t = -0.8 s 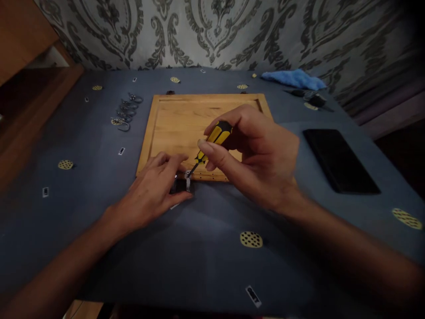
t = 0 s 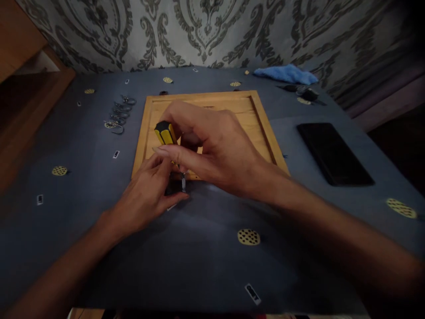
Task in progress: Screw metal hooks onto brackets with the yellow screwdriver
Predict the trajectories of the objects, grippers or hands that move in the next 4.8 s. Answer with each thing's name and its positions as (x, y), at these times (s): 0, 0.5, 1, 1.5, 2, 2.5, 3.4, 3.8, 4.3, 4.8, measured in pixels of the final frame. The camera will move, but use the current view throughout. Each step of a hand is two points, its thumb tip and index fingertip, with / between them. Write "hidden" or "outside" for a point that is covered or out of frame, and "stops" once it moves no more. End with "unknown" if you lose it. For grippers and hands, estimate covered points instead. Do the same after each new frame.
yellow and black screwdriver: (171, 149) (187, 135) (191, 139) (188, 145) (185, 155) (180, 154) (180, 144) (177, 140) (194, 133) (190, 144)
right hand: (145, 148)/(174, 142) (164, 123)/(195, 129) (168, 130)/(198, 133) (162, 140)/(188, 139) (175, 149)/(164, 154) (165, 149)/(164, 159) (162, 135)/(170, 134) (158, 130)/(177, 130) (173, 115)/(186, 126) (174, 134)/(197, 137)

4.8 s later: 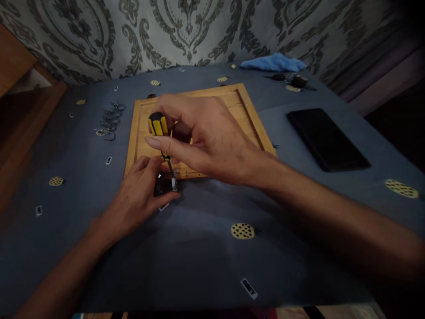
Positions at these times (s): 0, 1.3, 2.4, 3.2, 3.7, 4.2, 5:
yellow and black screwdriver: (164, 144) (158, 150) (162, 145) (169, 136) (196, 147) (184, 146) (167, 150)
left hand: (175, 186)/(171, 171) (173, 187)/(168, 172) (174, 187)/(172, 170) (174, 189)/(173, 163) (175, 192)/(174, 163) (174, 191)/(175, 163) (174, 189)/(175, 166)
right hand: (147, 135)/(170, 136) (144, 147)/(127, 135) (148, 141)/(138, 132) (153, 136)/(146, 121) (187, 152)/(178, 130) (177, 151)/(170, 129) (156, 158)/(155, 152)

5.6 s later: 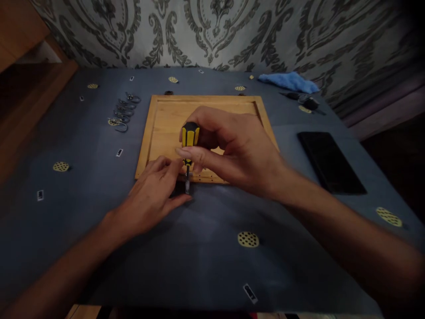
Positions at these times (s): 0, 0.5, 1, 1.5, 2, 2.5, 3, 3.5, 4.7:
yellow and black screwdriver: (189, 149) (185, 145) (236, 157) (222, 160) (214, 161) (211, 166) (209, 163) (209, 161) (204, 157)
right hand: (174, 148)/(189, 149) (167, 144)/(186, 145) (216, 155)/(235, 158) (203, 166)/(219, 159) (196, 168)/(208, 164) (195, 175)/(202, 175) (194, 172)/(187, 161) (183, 170)/(201, 164) (189, 156)/(190, 152)

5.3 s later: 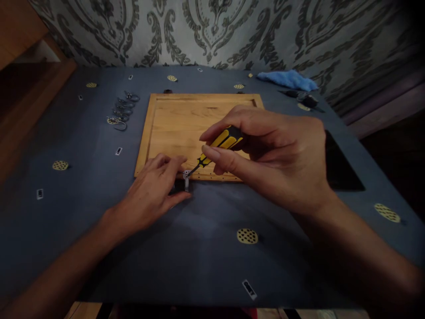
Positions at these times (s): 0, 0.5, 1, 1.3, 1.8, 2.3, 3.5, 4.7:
yellow and black screwdriver: (214, 149) (210, 152) (201, 151) (220, 147) (217, 151) (215, 152) (208, 154) (217, 151)
right hand: (189, 156)/(200, 146) (194, 154)/(194, 151) (183, 159)/(178, 149) (201, 145)/(201, 135) (200, 154)/(198, 143) (202, 152)/(196, 143) (196, 155)/(186, 141) (201, 154)/(194, 141)

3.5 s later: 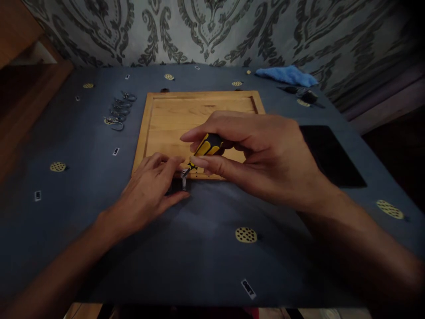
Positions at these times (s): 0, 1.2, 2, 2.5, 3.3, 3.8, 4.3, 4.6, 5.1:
yellow and black screwdriver: (202, 153) (209, 150) (209, 152) (210, 153) (205, 156) (190, 153) (224, 151) (225, 154) (226, 160)
left hand: (182, 187)/(185, 167) (182, 188)/(186, 163) (182, 189)/(186, 165) (181, 187)/(185, 164) (181, 188)/(184, 167) (181, 187)/(183, 171) (181, 188)/(185, 164) (181, 190)/(185, 164) (175, 179)/(172, 154)
right hand: (189, 154)/(179, 140) (194, 153)/(187, 140) (199, 154)/(187, 141) (198, 156)/(190, 142) (192, 158)/(181, 149) (173, 166)/(160, 151) (209, 152)/(203, 138) (212, 154)/(204, 142) (218, 160)/(210, 147)

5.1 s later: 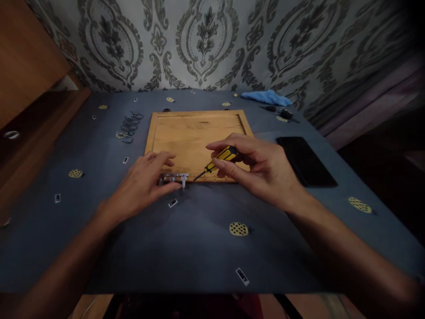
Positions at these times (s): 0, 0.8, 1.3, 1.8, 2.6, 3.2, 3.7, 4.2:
yellow and black screwdriver: (216, 162) (218, 151) (205, 159) stops
silver metal hook: (127, 140) (127, 140) (127, 140) (127, 140) (127, 140) (112, 142) (183, 166) (203, 183)
left hand: (178, 180)/(175, 160) (118, 148)/(122, 144) (113, 146)/(118, 136) (122, 140)/(119, 134) (125, 143)/(120, 134) (112, 142)/(114, 145) (181, 164)/(175, 159) (208, 178)/(201, 176)
right hand: (209, 161)/(204, 152) (223, 150)/(225, 147) (223, 152)/(218, 146) (224, 161)/(217, 157) (223, 163)/(215, 160) (222, 166)/(211, 165) (196, 192)/(190, 183) (193, 199)/(202, 201)

